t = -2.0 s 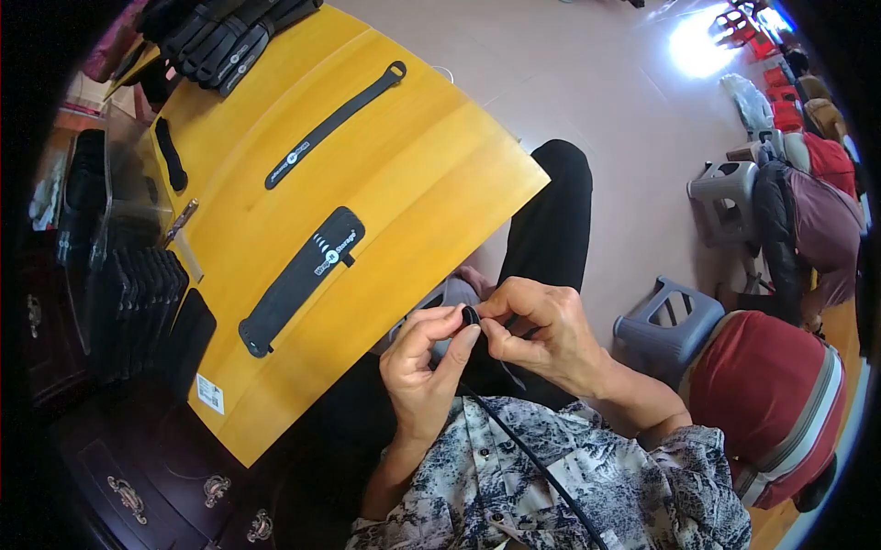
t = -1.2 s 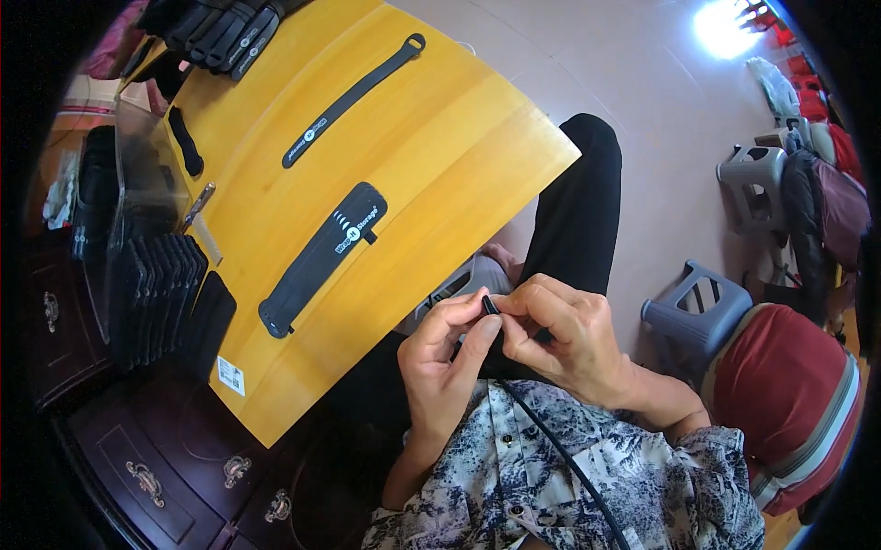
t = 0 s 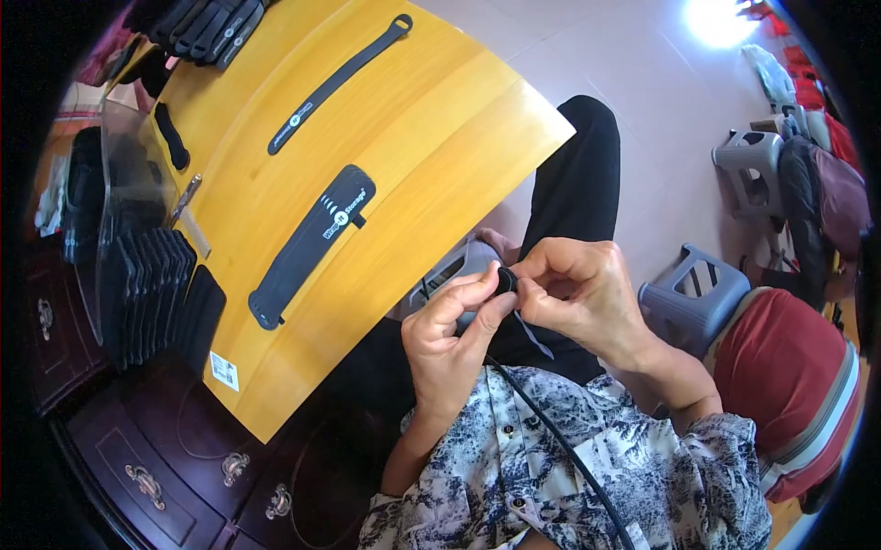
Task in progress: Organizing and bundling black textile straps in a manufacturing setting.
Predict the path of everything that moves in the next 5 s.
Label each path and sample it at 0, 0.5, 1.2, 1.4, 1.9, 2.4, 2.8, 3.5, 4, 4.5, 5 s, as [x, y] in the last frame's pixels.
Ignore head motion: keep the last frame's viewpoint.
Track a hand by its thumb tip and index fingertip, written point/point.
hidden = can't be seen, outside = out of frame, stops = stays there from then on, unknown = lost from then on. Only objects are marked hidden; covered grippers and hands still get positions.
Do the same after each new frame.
black logo strap: [507, 282] [497, 272] [498, 259] [504, 262] [514, 269] [525, 305] [521, 317] [532, 313] [534, 317] [541, 324] [547, 304]
left hand: [509, 299]/[494, 276] [494, 287]/[491, 266] [489, 274]/[488, 270] [494, 279]/[487, 278] [512, 284]/[500, 286] [511, 315]/[505, 299] [504, 335]/[496, 323] [521, 327]/[519, 323] [527, 327]/[519, 332] [542, 310]/[524, 324] [531, 297]/[528, 313]
right hand: [523, 287]/[526, 285] [515, 284]/[524, 274] [514, 268]/[524, 263] [518, 270]/[522, 255] [525, 274]/[525, 271] [533, 322]/[535, 290] [523, 335]/[527, 305] [550, 325]/[535, 301] [544, 323]/[540, 308] [550, 319]/[545, 301] [539, 321]/[532, 295]

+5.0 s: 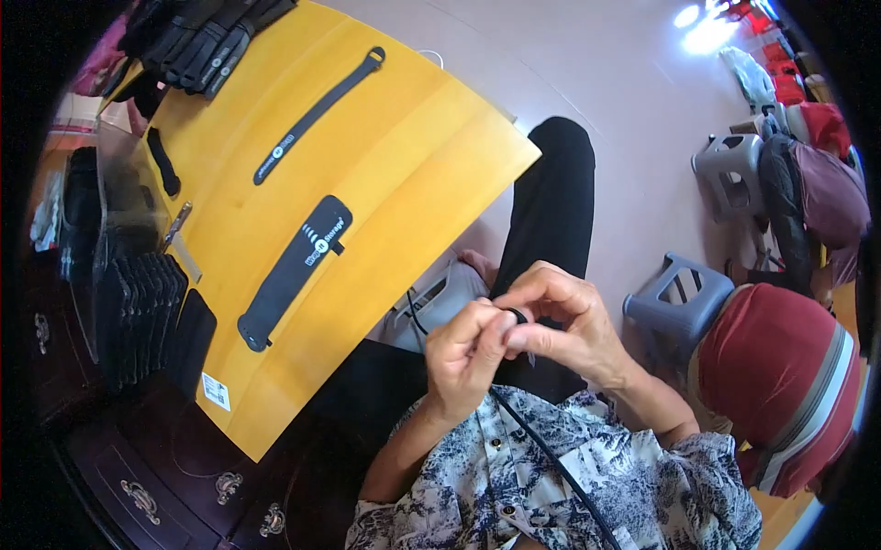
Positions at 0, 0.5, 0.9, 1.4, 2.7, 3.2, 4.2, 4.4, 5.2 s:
black logo strap: [518, 319] [540, 264] [544, 298] [540, 262] [584, 12] [617, 68] [521, 227] [485, 246] [474, 276]
black logo strap: hidden [535, 307] [522, 302] [517, 288] [527, 292] outside [298, 82] stops
left hand: [501, 313]/[500, 328] [533, 327]/[520, 344] [544, 312]/[549, 319] [533, 283]/[537, 304] [496, 370]/[504, 352] [270, 22]/[306, 31] [469, 265]/[472, 260] [485, 283]/[468, 256] [484, 294]/[464, 275]
right hand: [509, 335]/[502, 310] [551, 229]/[529, 253] [541, 270]/[535, 271] [543, 273]/[523, 264] outside [616, 57]/[601, 46] [549, 233]/[493, 218] [526, 255]/[468, 223] [495, 293]/[486, 265]

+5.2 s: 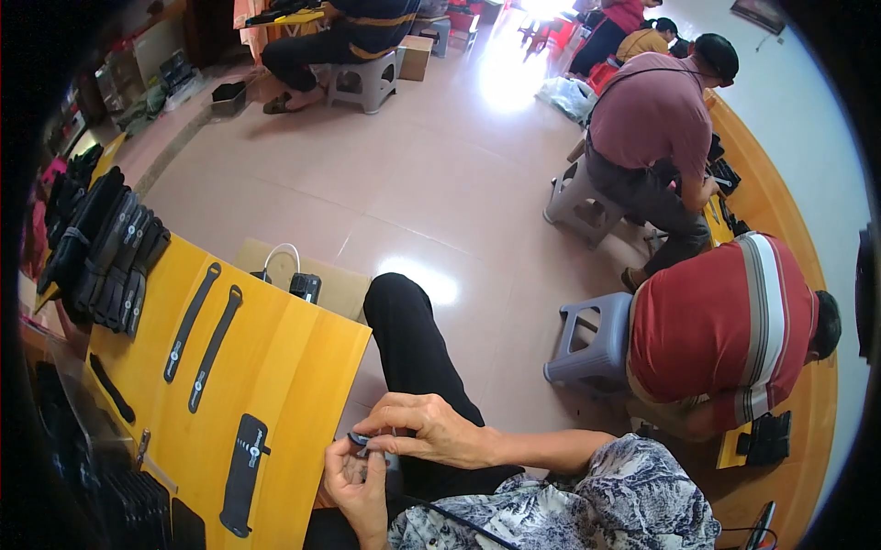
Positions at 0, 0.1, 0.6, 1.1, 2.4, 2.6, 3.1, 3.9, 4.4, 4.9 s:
black logo strap: [361, 440] [363, 439] [384, 447] [379, 434] [386, 435] [385, 442] [384, 445] [391, 448] [389, 458] [387, 469]
left hand: [378, 448]/[358, 440] [382, 447]/[364, 439] [385, 449]/[371, 436] [390, 443]/[376, 430] [397, 446]/[380, 429] [391, 452]/[376, 432] [384, 450]/[371, 432] [388, 449]/[380, 436] [381, 451]/[382, 430] [326, 450]/[350, 452]
right hand: [376, 449]/[362, 431] [379, 446]/[369, 431] [390, 437]/[381, 432] [388, 429]/[384, 426] [396, 432]/[402, 424] [393, 441]/[402, 436] [396, 448]/[404, 445] [392, 449]/[408, 443] [394, 459]/[407, 450] [401, 482]/[411, 474]

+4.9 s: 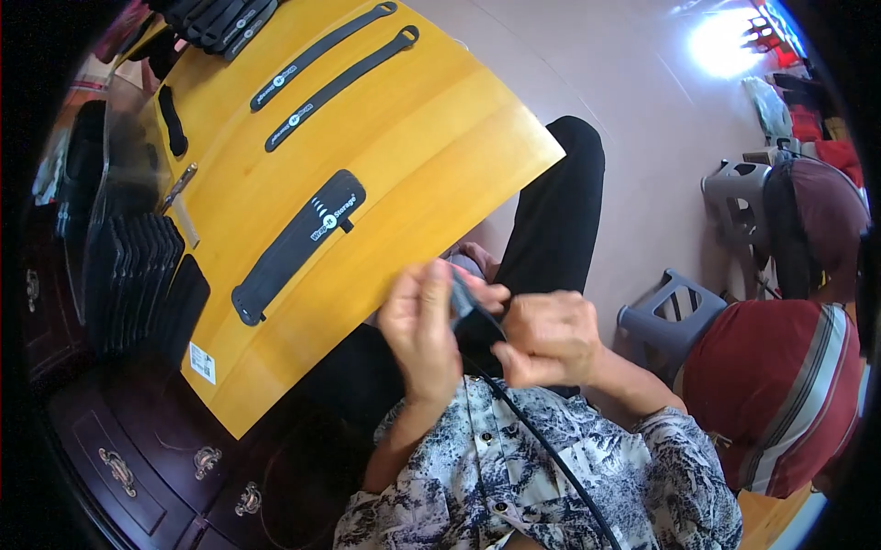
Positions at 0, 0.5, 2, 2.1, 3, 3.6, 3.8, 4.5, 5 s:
black logo strap: [493, 324] [553, 284] [667, 109] [665, 108] [700, 199] [522, 209] [484, 210] [411, 247] [364, 279]
black logo strap: [460, 297] [543, 232] [612, 232] [611, 229] [216, 181] stops
left hand: [434, 263]/[459, 280] [500, 314]/[499, 312] [552, 325]/[558, 320] [551, 327]/[558, 320] [211, 242]/[217, 231] [209, 263]/[201, 246] [321, 301]/[297, 265] [324, 331]/[321, 321] [292, 352]/[301, 345]
right hand: [498, 348]/[518, 346] [578, 286]/[568, 306] [690, 70]/[666, 70] [695, 72]/[673, 71] [747, 170]/[725, 153] [593, 134]/[543, 135] [560, 130]/[508, 133] [464, 212]/[459, 190] [443, 206]/[423, 209]

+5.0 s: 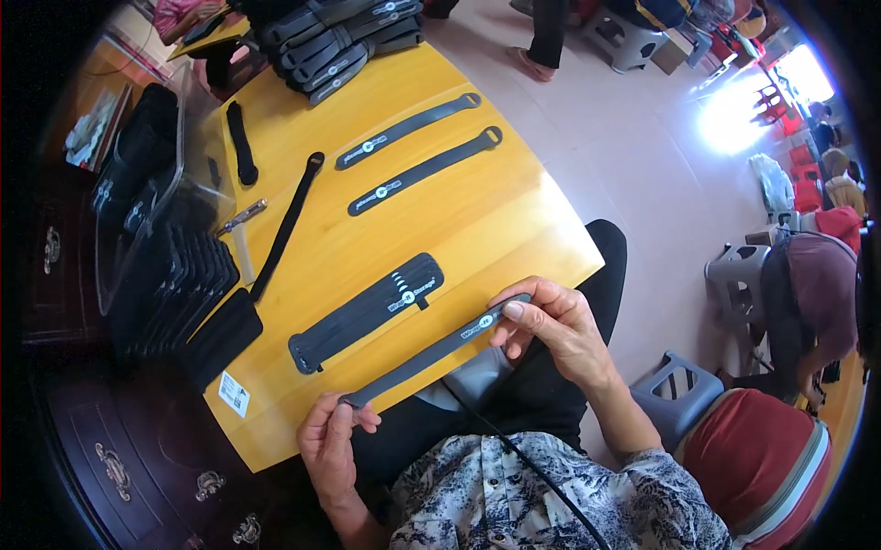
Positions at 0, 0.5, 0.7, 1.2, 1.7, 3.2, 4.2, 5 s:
black logo strap: [434, 353] [410, 358] [406, 359] [391, 350] [379, 340] [378, 334] stops
left hand: [346, 406]/[356, 401] [331, 408]/[333, 402] [329, 408]/[330, 402] [322, 397]/[316, 392] [320, 378]/[311, 376] [319, 370]/[310, 371] stops
right hand: [514, 304]/[494, 303] [490, 310]/[475, 308] [485, 316]/[486, 310] [480, 303]/[486, 300] [471, 291]/[482, 291] [468, 277]/[478, 282] [457, 284]/[468, 288] [452, 275]/[466, 276]

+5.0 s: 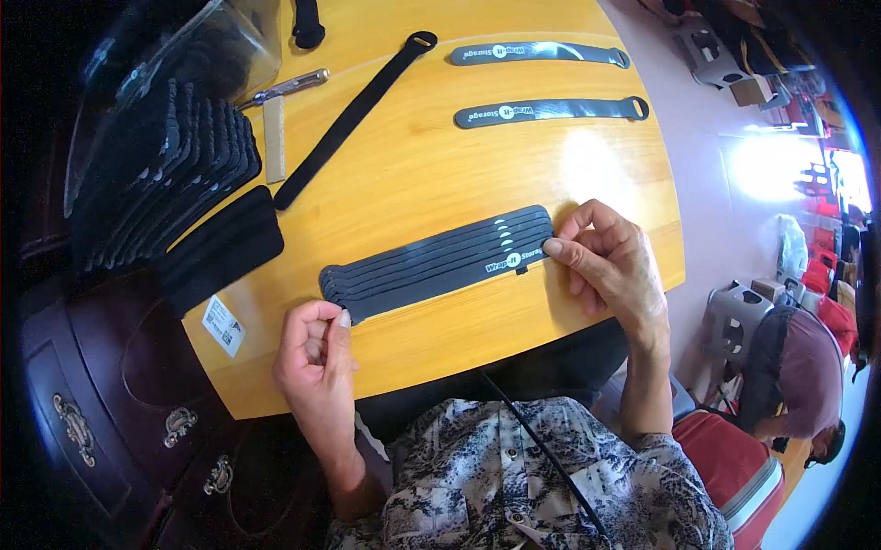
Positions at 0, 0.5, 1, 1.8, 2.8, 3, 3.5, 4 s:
black logo strap: [556, 109] [556, 109] [556, 109] [569, 164] [496, 322] [468, 328] [458, 304] [458, 293]
left hand: [341, 316]/[336, 315] [399, 329]/[402, 303] [397, 314]/[401, 293] [438, 330]/[446, 315] [390, 368]/[393, 353] [366, 366]/[362, 351] [356, 333]/[344, 325] [355, 320]/[342, 317]
right hand: [553, 241]/[565, 246] [501, 288]/[520, 275] [546, 190]/[552, 181] [597, 181]/[602, 163] [596, 284]/[594, 283] [586, 290]/[580, 290] [586, 278]/[589, 283] [583, 268]/[588, 272]

